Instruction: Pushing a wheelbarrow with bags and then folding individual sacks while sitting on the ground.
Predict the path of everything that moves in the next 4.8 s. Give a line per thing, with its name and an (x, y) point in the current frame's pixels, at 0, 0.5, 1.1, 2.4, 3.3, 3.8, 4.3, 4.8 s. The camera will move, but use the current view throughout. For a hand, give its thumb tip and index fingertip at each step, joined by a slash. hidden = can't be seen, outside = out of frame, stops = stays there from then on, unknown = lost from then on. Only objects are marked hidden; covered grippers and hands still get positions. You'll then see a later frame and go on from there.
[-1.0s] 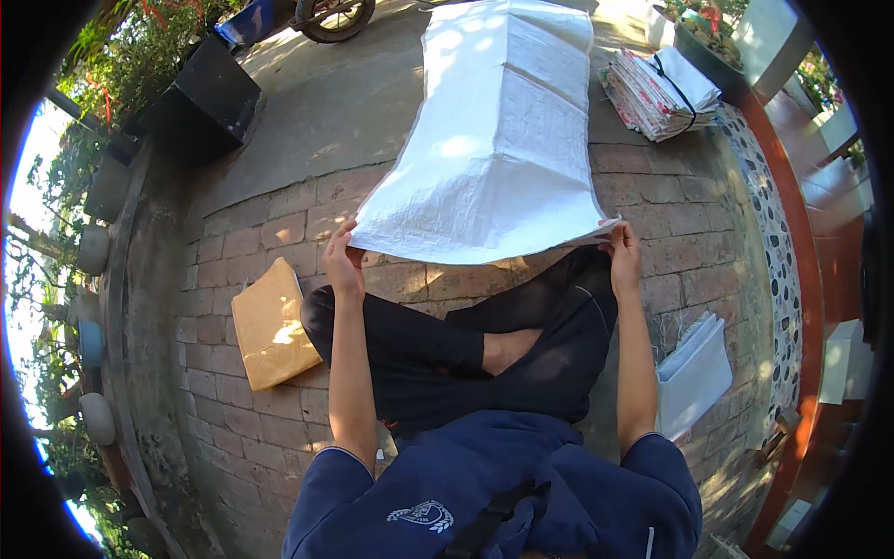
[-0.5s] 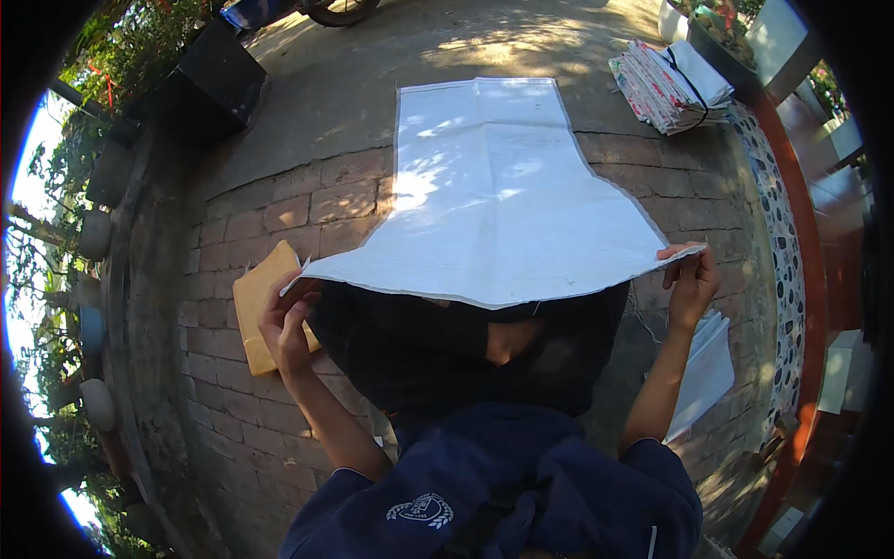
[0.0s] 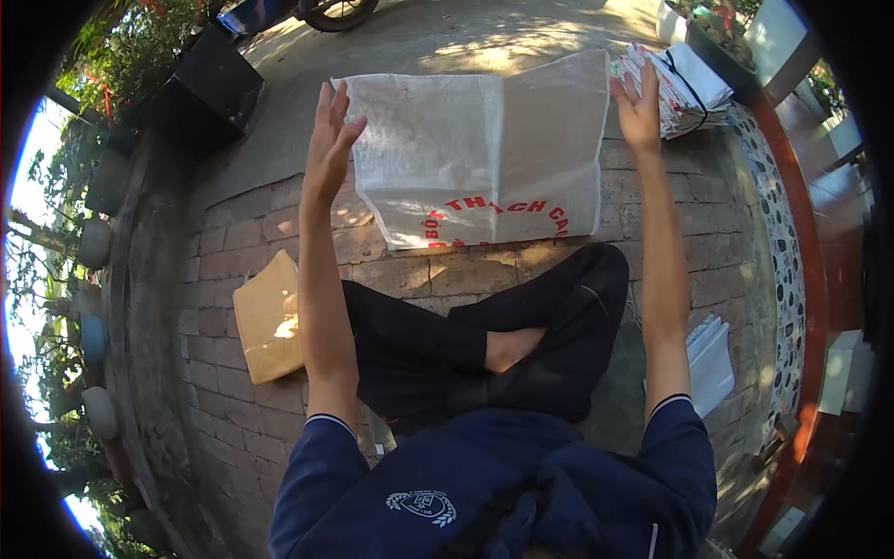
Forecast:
white woven sack with red and blue print: (482, 157) (484, 155) (477, 178) (458, 199) (476, 208) (507, 206) (491, 217) (474, 214)
left hand: (359, 123)/(325, 88) (409, 233)/(387, 224) (402, 248)/(384, 243) (516, 263)/(509, 256) (449, 245)/(457, 229) (501, 255)/(501, 245) (457, 245)/(444, 243) (438, 225)/(448, 224)
right hand: (624, 85)/(631, 72) (579, 209)/(589, 207) (574, 199)/(585, 190) (480, 263)/(483, 257) (520, 247)/(518, 242) (508, 200)/(511, 204) (525, 232)/(562, 228) (521, 225)/(517, 223)

